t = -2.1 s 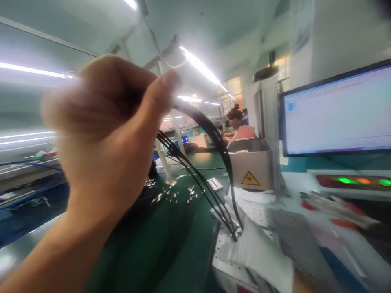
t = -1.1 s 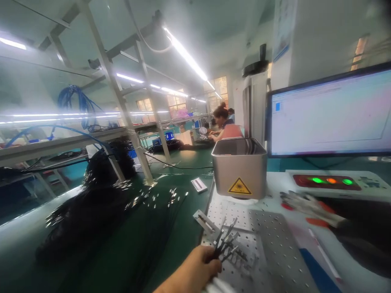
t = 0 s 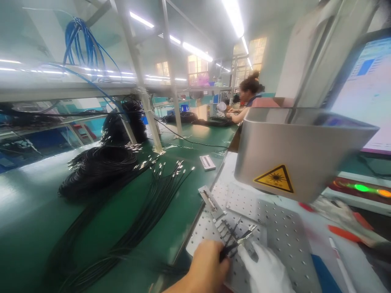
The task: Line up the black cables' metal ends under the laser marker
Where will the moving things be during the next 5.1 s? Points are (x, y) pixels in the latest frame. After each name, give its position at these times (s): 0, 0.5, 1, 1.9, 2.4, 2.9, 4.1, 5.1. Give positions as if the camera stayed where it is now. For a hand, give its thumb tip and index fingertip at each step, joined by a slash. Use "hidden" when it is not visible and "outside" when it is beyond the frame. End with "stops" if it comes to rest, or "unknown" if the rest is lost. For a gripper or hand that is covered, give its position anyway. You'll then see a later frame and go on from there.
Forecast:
bunch of black cables with metal ends: (227, 249) (225, 248) (217, 242) (215, 254) (215, 249) (224, 239) stops
left hand: (222, 263)/(223, 268) (225, 256)/(220, 263) (217, 251)/(211, 256) (208, 265)/(206, 271) (211, 261)/(208, 264) (226, 253)/(224, 256) (235, 241)/(223, 252) (229, 246)/(223, 253)
right hand: (254, 260)/(240, 246) (256, 259)/(240, 248) (258, 264)/(240, 245) (258, 266)/(237, 244) (258, 263)/(233, 241) (246, 248)/(234, 238) (244, 243)/(234, 235) (240, 236)/(234, 231)

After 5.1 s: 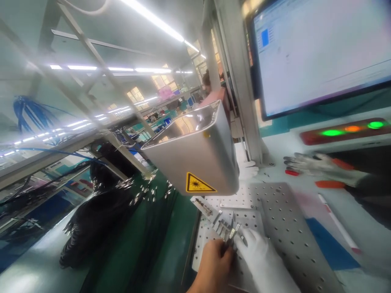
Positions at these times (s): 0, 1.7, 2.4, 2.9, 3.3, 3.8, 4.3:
left hand: (232, 250)/(227, 260) (227, 255)/(228, 255) (228, 254)/(229, 256) (230, 257)/(226, 256) (228, 246)/(224, 249) (228, 252)/(221, 258) (230, 252)/(229, 255)
right hand: (242, 233)/(238, 230) (242, 244)/(229, 233) (244, 241)/(235, 237) (252, 248)/(238, 243) (253, 252)/(235, 241) (248, 246)/(235, 238) (248, 245)/(236, 242)

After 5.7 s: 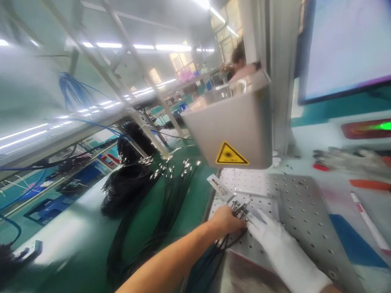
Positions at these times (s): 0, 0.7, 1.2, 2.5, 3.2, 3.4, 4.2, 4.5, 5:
bunch of black cables with metal ends: (227, 238) (230, 235) (230, 235) (230, 233) (238, 227) (239, 229) (231, 230) stops
left hand: (242, 226)/(238, 231) (224, 226)/(221, 234) (226, 232)/(226, 241) (226, 220)/(222, 221) (230, 223)/(236, 224) (231, 224)/(236, 218) (218, 216)/(216, 227) (219, 224)/(218, 229) (221, 225)/(216, 229)
right hand: (254, 228)/(242, 223) (258, 217)/(255, 210) (262, 226)/(248, 217) (253, 221)/(239, 218) (257, 223)/(242, 219) (256, 222)/(241, 217) (255, 222)/(240, 215) (261, 231)/(240, 217) (256, 219)/(236, 212)

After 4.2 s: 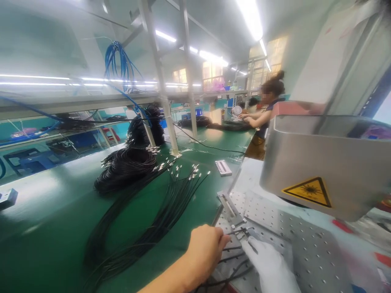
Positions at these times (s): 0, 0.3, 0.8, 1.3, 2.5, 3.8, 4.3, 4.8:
bunch of black cables with metal ends: (231, 256) (234, 256) (234, 256) (227, 258) (237, 255) (242, 258) (245, 256) (246, 258)
left hand: (226, 236)/(220, 247) (226, 246)/(221, 250) (228, 247)/(220, 250) (215, 262)/(211, 244) (234, 236)/(234, 234) (238, 240)/(236, 232) (242, 258)/(243, 247) (244, 256)/(241, 252)
right hand: (255, 256)/(240, 242) (261, 269)/(240, 244) (263, 254)/(240, 237) (259, 248)/(243, 236) (246, 239)/(243, 244) (273, 245)/(252, 229) (270, 235)/(258, 225) (257, 222)/(246, 217)

